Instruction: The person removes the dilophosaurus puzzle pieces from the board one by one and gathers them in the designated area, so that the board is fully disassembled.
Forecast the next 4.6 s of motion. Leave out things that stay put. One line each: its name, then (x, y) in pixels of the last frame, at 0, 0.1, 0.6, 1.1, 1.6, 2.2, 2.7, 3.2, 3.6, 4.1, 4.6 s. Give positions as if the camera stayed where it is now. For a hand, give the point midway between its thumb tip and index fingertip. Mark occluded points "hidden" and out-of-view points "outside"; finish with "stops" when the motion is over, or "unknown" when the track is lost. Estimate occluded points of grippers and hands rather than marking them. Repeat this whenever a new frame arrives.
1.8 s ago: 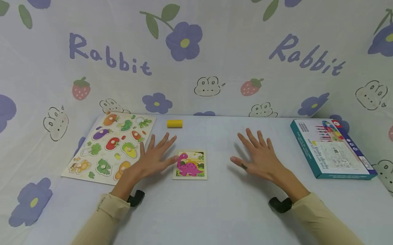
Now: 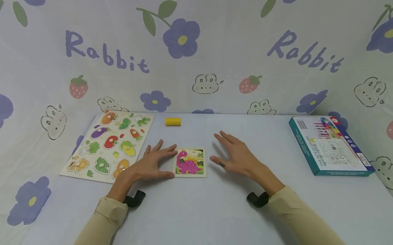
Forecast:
right hand: (215, 145) (213, 145) (208, 146) (201, 148) (193, 151) (188, 150) stops

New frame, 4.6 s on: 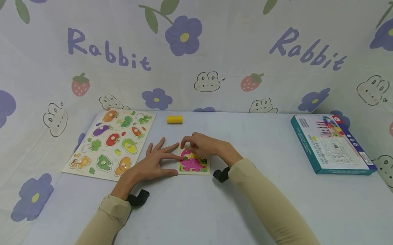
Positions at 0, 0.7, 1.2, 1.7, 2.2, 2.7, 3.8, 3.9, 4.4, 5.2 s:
pink dinosaur head puzzle piece: (185, 151) (185, 151) (186, 151) (186, 150) (186, 150) (186, 150) (205, 149) (207, 149) (216, 151) (218, 151)
right hand: (191, 148) (190, 147) (191, 145) (191, 146) (190, 144) (191, 144) (209, 143) (211, 143) (219, 144) (221, 145)

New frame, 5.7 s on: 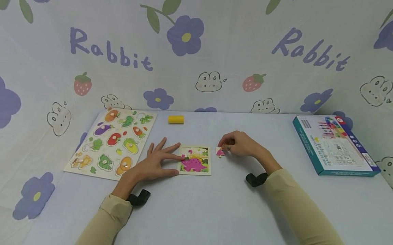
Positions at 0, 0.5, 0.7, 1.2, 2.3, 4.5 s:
right hand: (223, 146) (223, 146) (223, 145) (218, 141) (197, 149) (196, 150)

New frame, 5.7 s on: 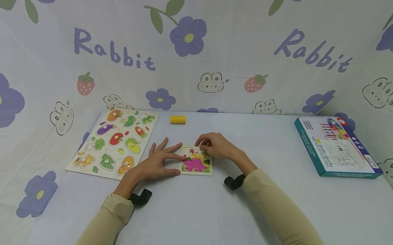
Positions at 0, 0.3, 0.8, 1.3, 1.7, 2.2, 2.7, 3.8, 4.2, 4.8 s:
cream puzzle piece with pink tab: (196, 150) (196, 150) (198, 149) (207, 149) (219, 150) (228, 151) (234, 153) stops
right hand: (202, 145) (202, 145) (204, 144) (212, 143) (223, 144) (232, 146) (237, 147) stops

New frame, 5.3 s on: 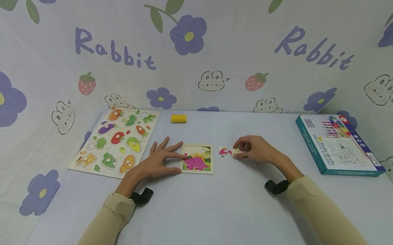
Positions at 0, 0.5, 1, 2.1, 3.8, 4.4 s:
right hand: (234, 151) (234, 150) (233, 146) (207, 151) stops

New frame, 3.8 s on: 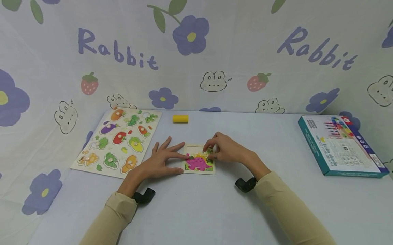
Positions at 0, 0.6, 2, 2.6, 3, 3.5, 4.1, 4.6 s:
green foliage corner puzzle piece: (208, 151) (207, 151) (208, 150) (209, 150) (215, 150) (232, 150) (249, 153) (249, 153)
right hand: (209, 152) (208, 150) (211, 145) (213, 144) (219, 143) (235, 143) (249, 146) (250, 147)

